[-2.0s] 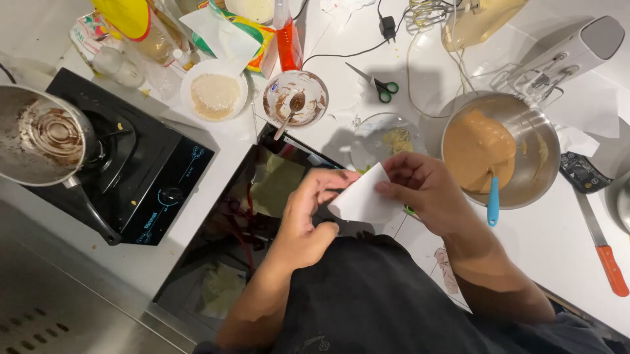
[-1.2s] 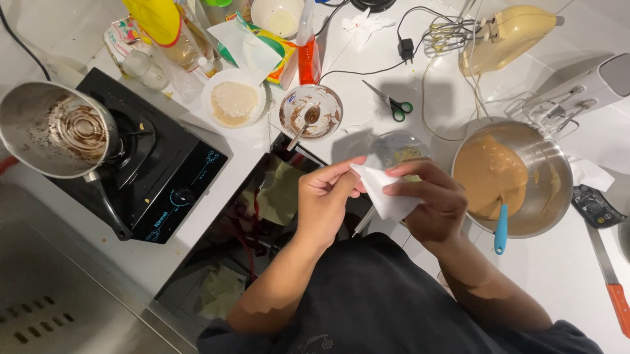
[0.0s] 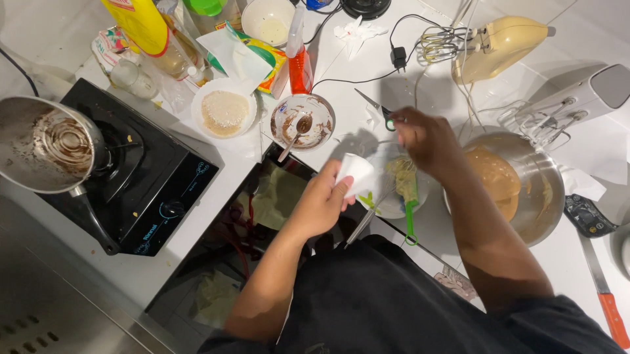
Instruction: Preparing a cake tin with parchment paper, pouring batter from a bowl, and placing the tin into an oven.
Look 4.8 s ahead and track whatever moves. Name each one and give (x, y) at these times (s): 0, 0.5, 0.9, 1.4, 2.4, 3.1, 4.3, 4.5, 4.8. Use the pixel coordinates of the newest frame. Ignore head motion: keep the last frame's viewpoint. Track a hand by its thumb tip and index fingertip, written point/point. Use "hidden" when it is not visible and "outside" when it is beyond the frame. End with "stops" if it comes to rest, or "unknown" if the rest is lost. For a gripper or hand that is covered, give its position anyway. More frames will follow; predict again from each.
white parchment paper: (355, 173) (334, 137) (334, 125) (349, 142) (363, 151) (378, 155) (401, 140) (400, 118) (396, 117)
green and black scissors: (380, 110) (382, 105) (414, 112) (396, 167) (403, 174) (415, 176) (438, 147) (444, 150) (432, 145)
left hand: (345, 179)/(350, 183) (335, 133)/(343, 143) (341, 127)/(348, 128) (362, 141)/(362, 147) (364, 136)/(373, 153) (384, 143)/(384, 170) (404, 127)/(408, 148) (407, 116)/(409, 127) (403, 116)/(402, 134)
right hand: (396, 124)/(390, 122) (400, 118)/(400, 116) (409, 142)/(415, 119) (399, 207)/(396, 181) (405, 214)/(403, 193) (418, 214)/(413, 196) (431, 184)/(432, 181) (434, 184)/(436, 174) (424, 185)/(427, 177)

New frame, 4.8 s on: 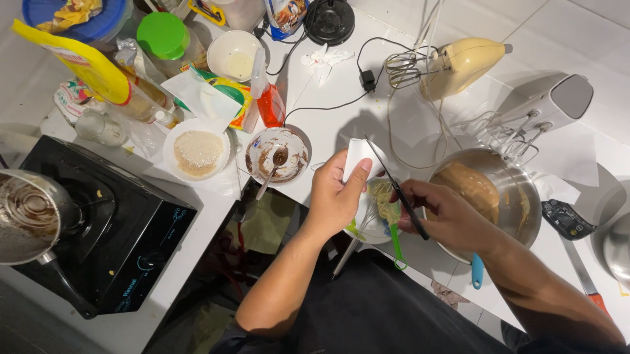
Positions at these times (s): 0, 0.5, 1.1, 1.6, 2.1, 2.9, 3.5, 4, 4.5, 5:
white parchment paper: (359, 159) (364, 167) (373, 165) (372, 163) (341, 189) outside outside outside outside outside
green and black scissors: (397, 187) (397, 192) (401, 188) (403, 169) (361, 134) (581, 295) hidden hidden hidden hidden
left hand: (366, 158)/(367, 175) (371, 170)/(370, 188) (375, 160)/(383, 169) (381, 161)/(384, 170) (338, 193)/(354, 201) outside outside outside outside outside
right hand: (395, 224)/(399, 212) (394, 228)/(403, 220) (400, 225)/(404, 218) (401, 201)/(406, 201) (371, 142)/(376, 138) outside outside outside outside outside

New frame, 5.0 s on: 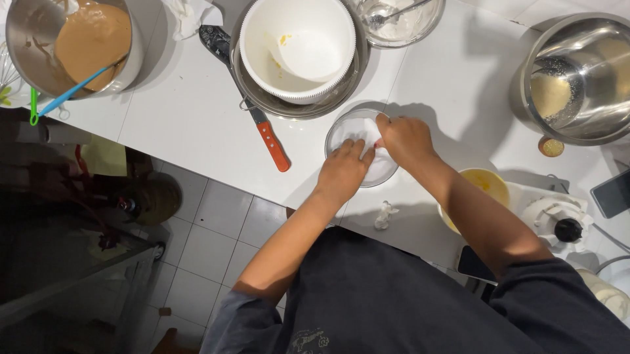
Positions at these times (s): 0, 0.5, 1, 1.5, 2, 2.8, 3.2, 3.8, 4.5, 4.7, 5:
white parchment paper: (360, 140) (367, 145) (365, 139) (354, 142) (352, 145) (357, 141) (357, 141) (356, 147) (285, 160) (224, 128) (218, 106)
small round metal cake tin: (362, 148) (362, 148) (366, 142) (361, 150) (359, 155) (358, 153) (359, 155) (356, 152) (282, 164) (220, 130) (214, 107)
left hand: (357, 170)/(370, 151) (390, 169)/(382, 138) (377, 180)/(364, 166) (368, 188)/(359, 182) (352, 200)/(351, 197) (361, 167)/(356, 147) (360, 177)/(362, 146) (330, 191)/(336, 177) (253, 202)/(265, 191) (132, 191)/(112, 169) (27, 107)/(46, 113)
right hand: (381, 142)/(388, 134) (395, 143)/(399, 140) (402, 139)/(396, 137) (366, 157)/(361, 156) (366, 174)/(341, 147) (382, 153)/(370, 145) (364, 161)/(370, 133) (386, 174)/(375, 171) (312, 183)/(318, 186) (247, 150)/(252, 159) (235, 134)/(233, 133)

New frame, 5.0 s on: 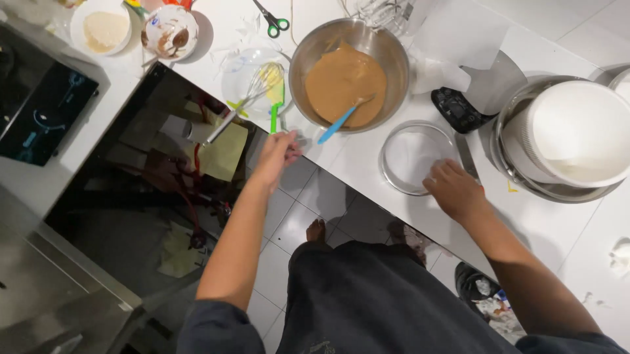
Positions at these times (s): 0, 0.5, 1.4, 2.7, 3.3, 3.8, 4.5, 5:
large steel mixing bowl of batter: (348, 76) (346, 86) (350, 86) (434, 108) (440, 117) (445, 119) (457, 117) (463, 110)
blue-handled spatula: (341, 121) (345, 120) (408, 107) (471, 108) (468, 122) (473, 120) (473, 121) (476, 114)
left hand: (293, 132)/(289, 136) (320, 125)/(321, 124) (304, 156)/(296, 120) (357, 159)/(348, 104) (356, 166)/(353, 113) (356, 166)/(355, 112) (359, 162)/(361, 106) (356, 155)/(360, 96)
right hand: (436, 188)/(432, 186) (316, 146)/(332, 130) (455, 157)/(451, 125) (510, 141)/(508, 135) (507, 151)/(505, 146) (514, 154)/(510, 148) (523, 158)/(515, 142) (540, 149)/(531, 134)

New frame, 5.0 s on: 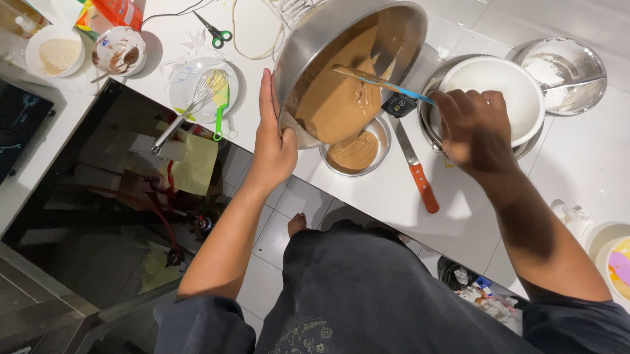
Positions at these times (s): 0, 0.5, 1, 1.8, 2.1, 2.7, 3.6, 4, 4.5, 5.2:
large steel mixing bowl of batter: (350, 72) (352, 63) (361, 61) (368, 58) (369, 58) (371, 57) (379, 64) (383, 69) stops
blue-handled spatula: (390, 87) (391, 80) (396, 76) (402, 73) (408, 66) (419, 50) (407, 107) (421, 103) (410, 111) (394, 125)
left hand: (279, 131)/(263, 70) (280, 123)/(264, 60) (284, 119)/(271, 55) (285, 120)/(277, 53) (285, 121)/(277, 54) (289, 116)/(284, 48) (294, 120)/(296, 63) (296, 118)/(301, 63) (289, 128)/(295, 69) (293, 123)/(293, 67)
right hand: (447, 110)/(433, 97) (463, 104)/(434, 89) (461, 103)/(437, 88) (466, 100)/(443, 81) (463, 90)/(451, 78) (444, 68)/(459, 94) (455, 113)/(423, 111) (464, 119)/(430, 105) (448, 132)/(431, 119) (453, 149)/(422, 135)

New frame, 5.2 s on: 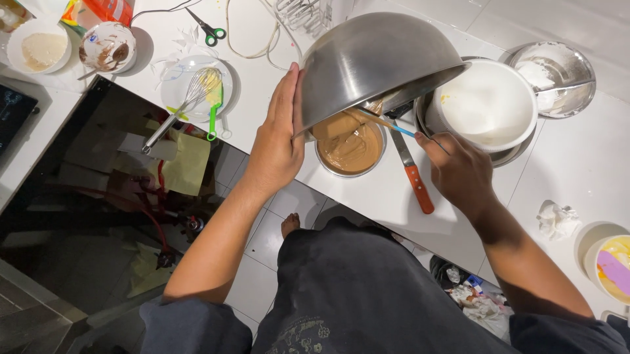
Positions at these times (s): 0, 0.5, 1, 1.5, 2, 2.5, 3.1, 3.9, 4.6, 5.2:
large steel mixing bowl of batter: (380, 71) (384, 72) (389, 71) (388, 87) (387, 82) (363, 71) (353, 67) (372, 70) (381, 66) (388, 65)
blue-handled spatula: (392, 126) (424, 101) (395, 131) (396, 141) (427, 122) (385, 158) (402, 31) (367, 88) (443, 57) (415, 93)
left hand: (291, 124)/(293, 67) (289, 123)/(296, 65) (298, 114)/(300, 66) (299, 121)/(311, 75) (299, 122)/(307, 76) (284, 117)/(281, 61) (281, 104)/(277, 56) (290, 104)/(291, 46) (291, 109)/(294, 46) (294, 112)/(296, 57)
right hand: (450, 151)/(420, 137) (462, 125)/(443, 107) (422, 143)/(410, 134) (433, 152)/(418, 145) (453, 144)/(440, 133) (419, 175)/(412, 172) (438, 59)/(425, 37) (425, 91)/(393, 90) (461, 85)/(450, 67) (443, 121)/(427, 97)

